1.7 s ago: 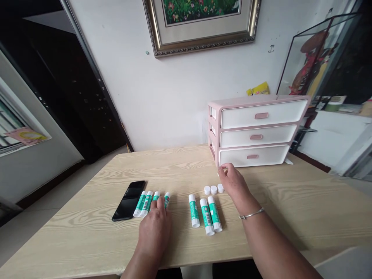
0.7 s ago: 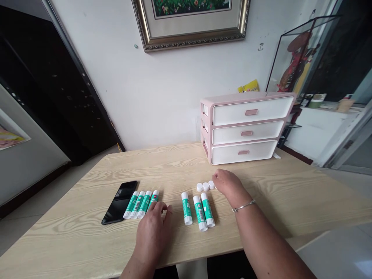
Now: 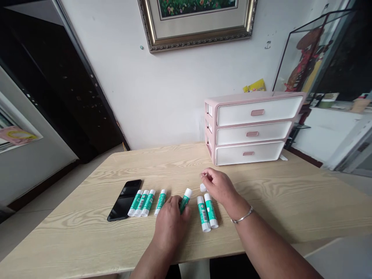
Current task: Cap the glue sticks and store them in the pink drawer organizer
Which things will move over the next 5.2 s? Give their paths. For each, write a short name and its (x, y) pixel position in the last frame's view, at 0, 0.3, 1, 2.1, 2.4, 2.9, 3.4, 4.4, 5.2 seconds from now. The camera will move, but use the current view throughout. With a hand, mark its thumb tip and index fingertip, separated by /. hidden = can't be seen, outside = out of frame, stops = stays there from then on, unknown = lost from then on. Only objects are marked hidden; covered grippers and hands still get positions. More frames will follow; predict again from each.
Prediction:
green and white glue stick: (160, 201) (160, 201) (160, 201) (160, 192) (157, 196) stops
green and white glue stick: (185, 201) (189, 200) (196, 212) (165, 198) (162, 199) (163, 201) stops
green and white glue stick: (203, 214) (203, 214) (203, 214) (203, 214) (203, 214) (203, 214) (203, 214) (198, 206) (194, 209)
white glue stick cap: (188, 192) hidden hidden (219, 167) (225, 168) hidden hidden hidden (227, 186)
left hand: (184, 205)/(183, 204) (189, 204)/(189, 198) (199, 205)/(199, 214) (164, 201)/(161, 201) (162, 202)/(157, 204) (166, 205)/(166, 207) (165, 205)/(165, 208) (196, 211)/(194, 213) (200, 208)/(200, 218)
right hand: (201, 175)/(201, 178) (191, 186)/(192, 192) (196, 193)/(188, 195) (219, 165)/(214, 167) (224, 167)/(223, 168) (227, 176)/(225, 178) (226, 179)/(224, 180) (199, 184)/(198, 186) (194, 194)/(187, 195)

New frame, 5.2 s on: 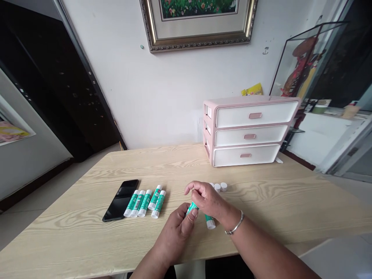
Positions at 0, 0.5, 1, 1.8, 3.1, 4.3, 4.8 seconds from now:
green and white glue stick: (192, 209) (189, 224) (174, 210) (168, 208) (157, 223) stops
green and white glue stick: (209, 219) (209, 219) (209, 219) (209, 219) (186, 254) hidden (179, 223)
white glue stick cap: hidden hidden (214, 168) (210, 177) (210, 182) stops
white glue stick cap: (204, 198) (204, 198) (204, 198) (204, 198) (176, 244) (238, 230) (214, 196)
left hand: (198, 209)/(197, 219) (189, 216)/(197, 231) (174, 209)/(172, 207) (169, 210)/(166, 204) (189, 262)/(193, 240) unknown
right hand: (191, 194)/(184, 195) (190, 197)/(186, 201) (211, 168)/(210, 166) (208, 178)/(207, 176) (192, 252)/(185, 237) (237, 215)/(231, 211) (214, 198)/(212, 195)

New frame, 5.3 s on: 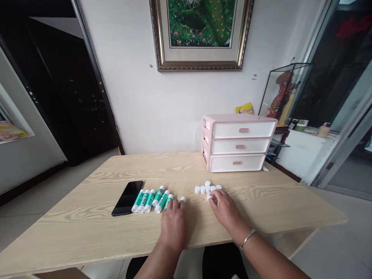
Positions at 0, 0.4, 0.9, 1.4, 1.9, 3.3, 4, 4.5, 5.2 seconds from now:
green and white glue stick: (144, 201) (144, 199) (152, 196) (152, 194) (156, 199) (158, 204) stops
green and white glue stick: (149, 201) (151, 197) (157, 195) (158, 193) (164, 193) (164, 193) (164, 193) (164, 193) hidden
green and white glue stick: (158, 196) (160, 192) (174, 195) (169, 196) (179, 190) stops
green and white glue stick: (162, 201) (166, 197) (175, 201) (168, 204) (172, 201) (179, 197) stops
green and white glue stick: (169, 202) (170, 199) (175, 205) (169, 210) (171, 207) (177, 203) stops
green and white glue stick: (181, 204) (174, 202) (180, 210) (176, 215) (178, 212) (183, 210) stops
left hand: (180, 208)/(183, 202) (174, 202)/(164, 189) (182, 212)/(177, 196) (159, 200)/(158, 193) (160, 205)/(162, 200) (156, 206)/(157, 202) (155, 206)/(157, 204) (152, 182)/(163, 196) (151, 151)/(157, 179)
right hand: (212, 199)/(210, 197) (215, 198)/(212, 197) (217, 198)/(213, 195) (171, 226)/(168, 204) (174, 220)/(172, 200) (192, 208)/(188, 204) (194, 206)/(192, 202) (194, 181)/(189, 195) (200, 149)/(198, 170)

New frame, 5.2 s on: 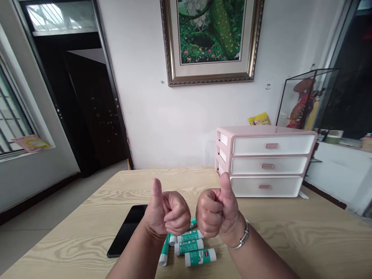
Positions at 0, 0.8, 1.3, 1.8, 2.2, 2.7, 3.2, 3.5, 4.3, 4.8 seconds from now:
left hand: (158, 176)/(165, 219) (159, 182)/(165, 218) (158, 188)/(165, 228) (160, 187)/(165, 225) (158, 185)/(167, 222) (157, 183)/(168, 215) (158, 183)/(167, 214) (159, 185)/(168, 217) (157, 192)/(169, 228) (156, 193)/(168, 230)
right hand: (220, 172)/(221, 206) (218, 179)/(216, 212) (223, 185)/(218, 222) (221, 184)/(217, 219) (221, 179)/(216, 211) (218, 177)/(217, 204) (219, 180)/(216, 209) (225, 180)/(218, 209) (229, 186)/(220, 218) (233, 187)/(222, 219)

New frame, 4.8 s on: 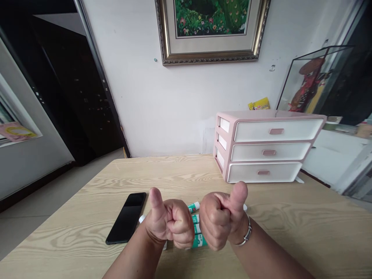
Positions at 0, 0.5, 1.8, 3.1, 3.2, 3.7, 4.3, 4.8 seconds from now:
green and white glue stick: (199, 241) (199, 241) (199, 241) (207, 248) (207, 250) (210, 257) (205, 253) (210, 258)
white glue stick cap: hidden hidden hidden (231, 221) (231, 223) (233, 227) (229, 232) (223, 239)
left hand: (152, 184)/(167, 221) (150, 182)/(165, 216) (165, 176)/(170, 205) (203, 247)/(204, 236) (205, 248)/(204, 238) (209, 253)/(207, 248) (212, 249)/(208, 237) (217, 260)/(216, 242)
right hand: (238, 175)/(224, 209) (235, 173)/(223, 206) (223, 170)/(222, 197) (232, 228)/(229, 215) (232, 228)/(229, 218) (233, 230)/(231, 222) (230, 231)/(225, 224) (227, 238)/(218, 228)

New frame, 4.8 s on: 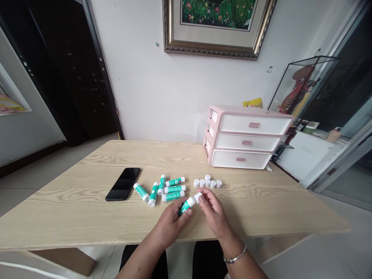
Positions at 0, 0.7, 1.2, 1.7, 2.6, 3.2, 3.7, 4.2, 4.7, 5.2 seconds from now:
green and white glue stick: (186, 206) (185, 208) (186, 209) (182, 207) (168, 213) (166, 212) (181, 202) (190, 202) (201, 194) (198, 196)
white glue stick cap: (198, 198) (194, 201) (192, 203) (186, 201) (169, 204) (168, 204) (184, 195) (191, 197) (198, 186) (193, 190)
left hand: (191, 210)/(193, 201) (193, 212)/(195, 204) (193, 212)/(196, 205) (189, 210)/(190, 203) (170, 197)/(172, 218) (168, 197)/(172, 217) (184, 204)/(181, 189) (197, 221)/(189, 192) (177, 201)/(180, 195) (177, 201)/(179, 194)
right hand: (200, 196)/(196, 192) (197, 201)/(193, 193) (194, 205)/(190, 196) (197, 202)/(193, 194) (193, 203)/(189, 203) (192, 204)/(188, 206) (184, 213)/(183, 209) (187, 208)/(187, 204) (199, 195)/(200, 192) (199, 197)/(197, 190)

